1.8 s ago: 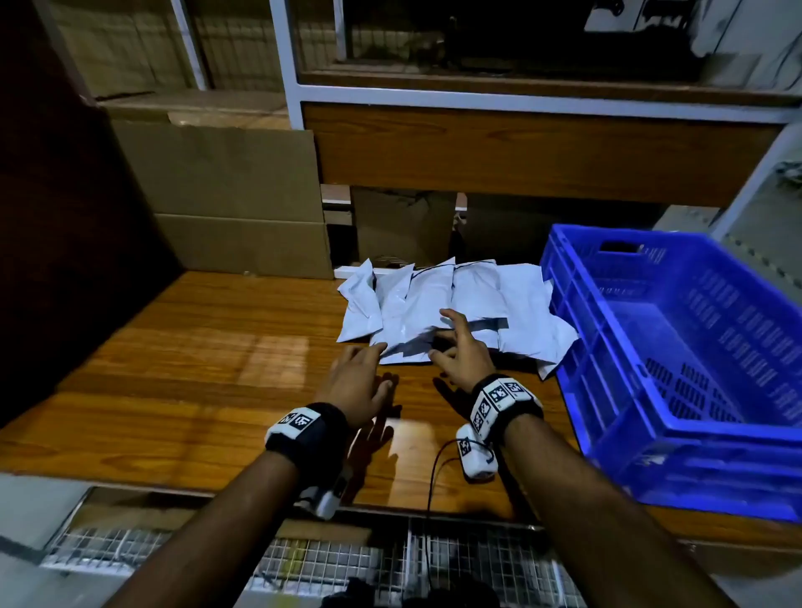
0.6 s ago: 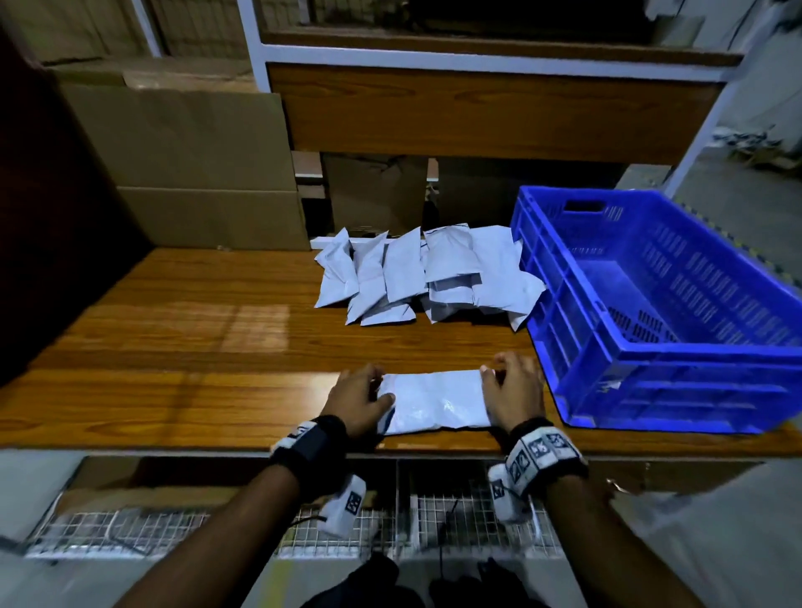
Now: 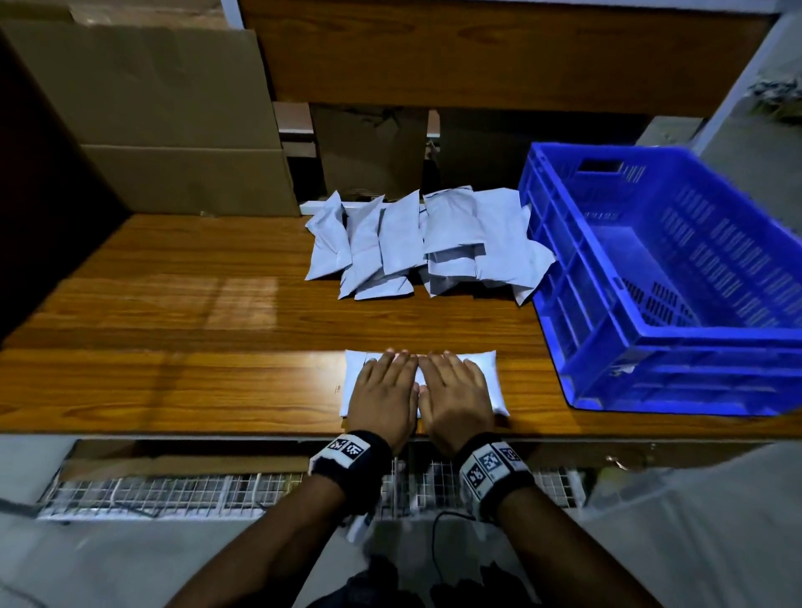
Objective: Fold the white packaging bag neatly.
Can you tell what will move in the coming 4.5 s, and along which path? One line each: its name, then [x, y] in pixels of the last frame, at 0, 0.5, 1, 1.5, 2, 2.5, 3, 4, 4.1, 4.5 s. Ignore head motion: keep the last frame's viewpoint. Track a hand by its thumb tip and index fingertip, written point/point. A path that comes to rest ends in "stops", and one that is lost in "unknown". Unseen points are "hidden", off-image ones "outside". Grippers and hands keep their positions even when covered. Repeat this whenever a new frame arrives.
white packaging bag: [422, 382] [422, 382] [418, 384] [422, 384] [423, 384] [420, 386] [427, 390] [435, 394] [431, 388] [423, 396]
left hand: [415, 384]/[413, 359] [413, 383]/[416, 356] [399, 385]/[396, 361] [398, 386]/[389, 356] [399, 387]/[392, 355] [426, 384]/[419, 352] [410, 372]/[400, 339] [365, 395]/[368, 391] [368, 375]/[358, 376] [398, 382]/[392, 358]
right hand: [422, 388]/[422, 364] [423, 389]/[421, 365] [434, 382]/[436, 363] [445, 384]/[458, 350] [448, 391]/[458, 353] [434, 391]/[432, 366] [447, 384]/[446, 352] [494, 403]/[496, 362] [492, 381]/[509, 334] [448, 380]/[454, 360]

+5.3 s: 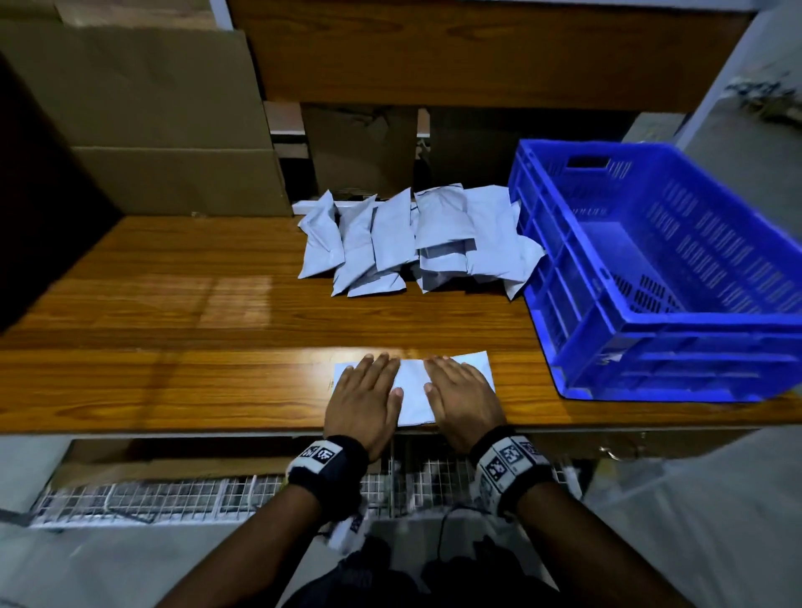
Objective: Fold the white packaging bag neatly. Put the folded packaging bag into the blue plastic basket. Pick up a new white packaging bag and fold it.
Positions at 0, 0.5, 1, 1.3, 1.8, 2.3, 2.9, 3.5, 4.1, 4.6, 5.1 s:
white packaging bag: [414, 390] [412, 390] [416, 390] [411, 393] [383, 367] [392, 361] [627, 150] [636, 236] [657, 232] stops
left hand: [400, 389]/[397, 359] [386, 387]/[384, 358] [382, 390]/[376, 355] [378, 391]/[371, 353] [359, 368]/[357, 352] [377, 358]/[372, 318] [524, 241]/[512, 206] [596, 226]/[574, 204] [585, 235]/[560, 210] [462, 253]/[442, 232] [436, 275]/[437, 260]
right hand: [426, 386]/[425, 361] [441, 385]/[442, 356] [453, 389]/[462, 355] [428, 438]/[430, 375] [405, 391]/[413, 327] [392, 412]/[411, 322] [633, 206]/[636, 119] [639, 259]/[642, 224] [654, 215]/[657, 202] [565, 196]/[575, 148] [452, 319]/[471, 276]

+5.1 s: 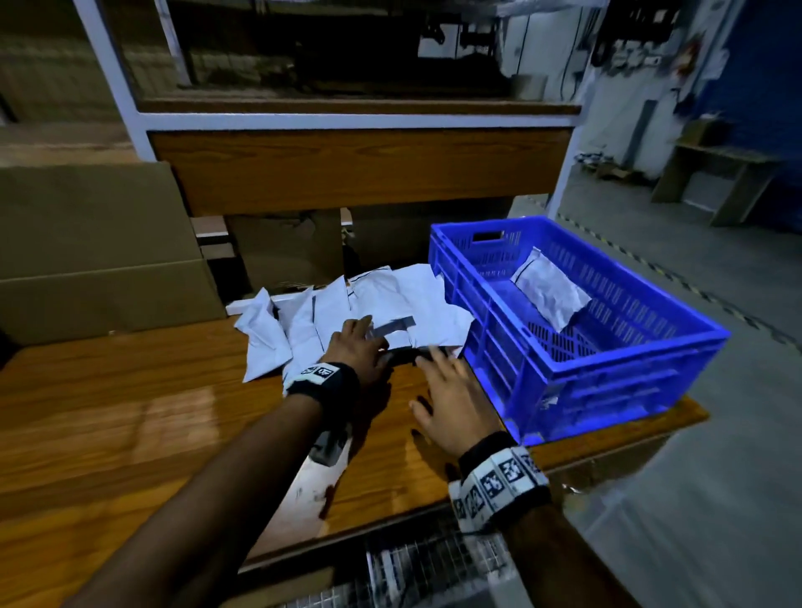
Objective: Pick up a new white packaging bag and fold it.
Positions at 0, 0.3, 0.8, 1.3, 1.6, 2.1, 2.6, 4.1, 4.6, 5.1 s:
white packaging bag: [380, 298] [380, 294] [419, 422] [400, 456] [402, 450] [404, 453] [399, 460] [397, 459] stops
left hand: [385, 356]/[383, 342] [382, 339]/[374, 319] [383, 471]/[393, 449] [314, 479]/[307, 456] [381, 469]/[370, 440] [382, 478]/[369, 444] [398, 468]/[389, 431] [376, 453]/[372, 435] [366, 458]/[359, 436] [366, 475]/[354, 438]
right hand: [411, 399]/[420, 355] [427, 425]/[430, 378] [446, 422]/[422, 366] [397, 480]/[402, 439] [396, 462]/[383, 446] [389, 471]/[381, 436] [408, 469]/[396, 435] [392, 452]/[377, 429] [386, 453]/[375, 427] [392, 461]/[381, 429]

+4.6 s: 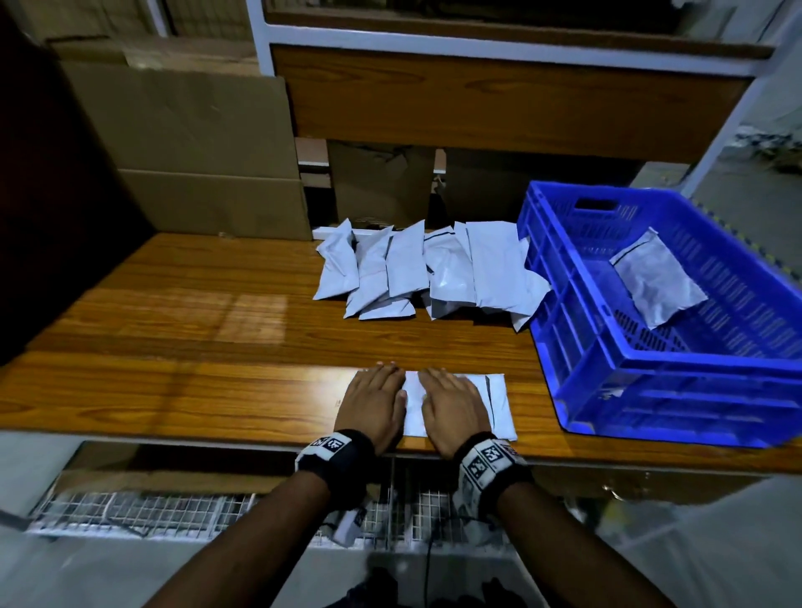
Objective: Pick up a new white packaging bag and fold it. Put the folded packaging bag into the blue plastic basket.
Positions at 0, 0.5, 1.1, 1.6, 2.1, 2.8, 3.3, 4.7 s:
white packaging bag: [429, 404] [429, 403] [423, 413] [416, 399] [409, 406] [404, 406] [407, 404] [481, 330]
left hand: [403, 391]/[403, 372] [400, 406]/[398, 372] [377, 456]/[383, 393] [354, 377]/[344, 376] [391, 401]/[390, 384] [384, 407]/[384, 380] [380, 400]/[378, 372] [444, 338]/[433, 293]
right hand: [423, 393]/[419, 368] [427, 401]/[424, 371] [458, 468]/[467, 386] [477, 404]/[489, 360] [398, 401]/[395, 378] [418, 409]/[418, 378] [436, 404]/[442, 373] [483, 335]/[486, 290]

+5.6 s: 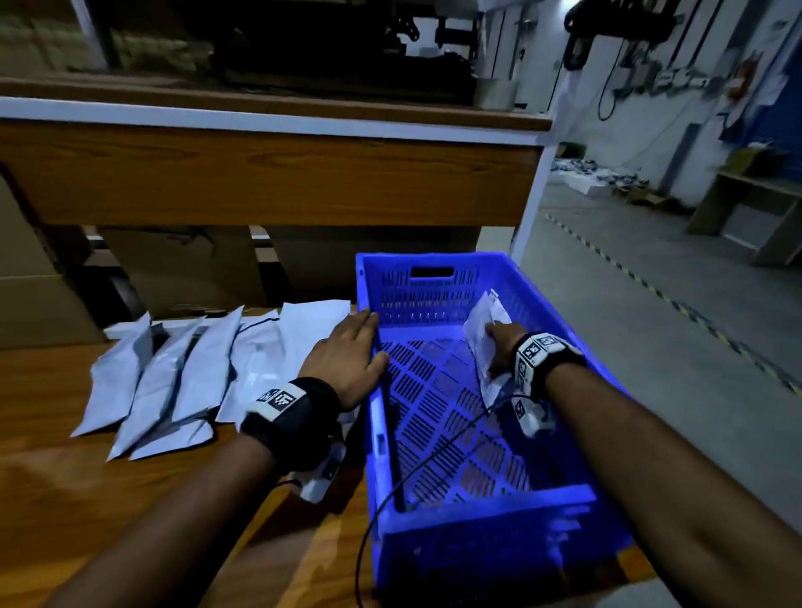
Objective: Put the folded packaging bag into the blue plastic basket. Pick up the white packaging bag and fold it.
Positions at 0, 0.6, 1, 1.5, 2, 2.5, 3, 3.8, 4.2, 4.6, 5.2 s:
white packaging bag: [207, 366] [207, 366] [207, 366] [207, 366] [207, 366] [154, 393] [149, 562] [176, 576] [176, 573] [171, 576] [180, 574]
left hand: [384, 349]/[373, 309] [385, 347]/[374, 309] [340, 362]/[325, 330] [168, 452]/[177, 418] [175, 472]/[186, 442] [91, 436]/[92, 398] outside/[22, 591] outside/[125, 560] outside/[123, 552] outside/[118, 555] outside/[113, 550]
right hand: [483, 375]/[494, 327] [488, 379]/[484, 361] [434, 363]/[438, 326] [210, 442]/[232, 366] [188, 571]/[209, 498] [185, 555]/[195, 475] outside/[124, 564] outside/[138, 557] [135, 601]/[159, 543] outside/[176, 539] outside/[232, 525]

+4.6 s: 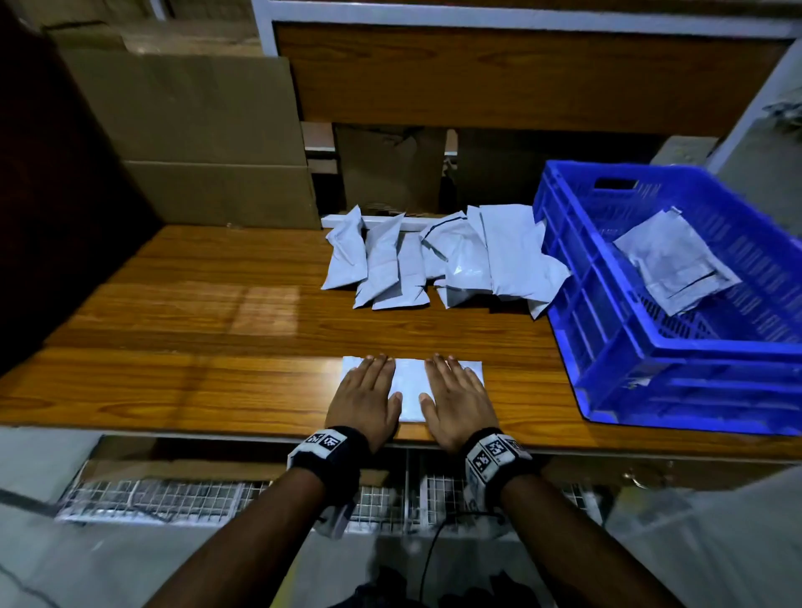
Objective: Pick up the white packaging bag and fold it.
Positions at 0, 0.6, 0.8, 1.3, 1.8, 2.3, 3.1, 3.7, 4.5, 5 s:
white packaging bag: [411, 389] [417, 389] [415, 389] [425, 381] [419, 390] [420, 389] [421, 392] [421, 394] [415, 393] [432, 392]
left hand: [399, 392]/[390, 362] [401, 396]/[391, 357] [386, 412]/[368, 359] [355, 370]/[357, 362] [405, 391]/[402, 378] [409, 398]/[404, 365] [409, 388]/[403, 356] [411, 393]/[389, 359] [442, 397]/[433, 361] [462, 398]/[451, 364]
right hand: [423, 393]/[430, 358] [441, 394]/[465, 358] [439, 434]/[452, 374] [488, 383]/[490, 338] [440, 383]/[435, 362] [417, 392]/[415, 362] [440, 392]/[439, 360] [447, 394]/[460, 360] [448, 396]/[444, 363] [473, 387]/[483, 360]

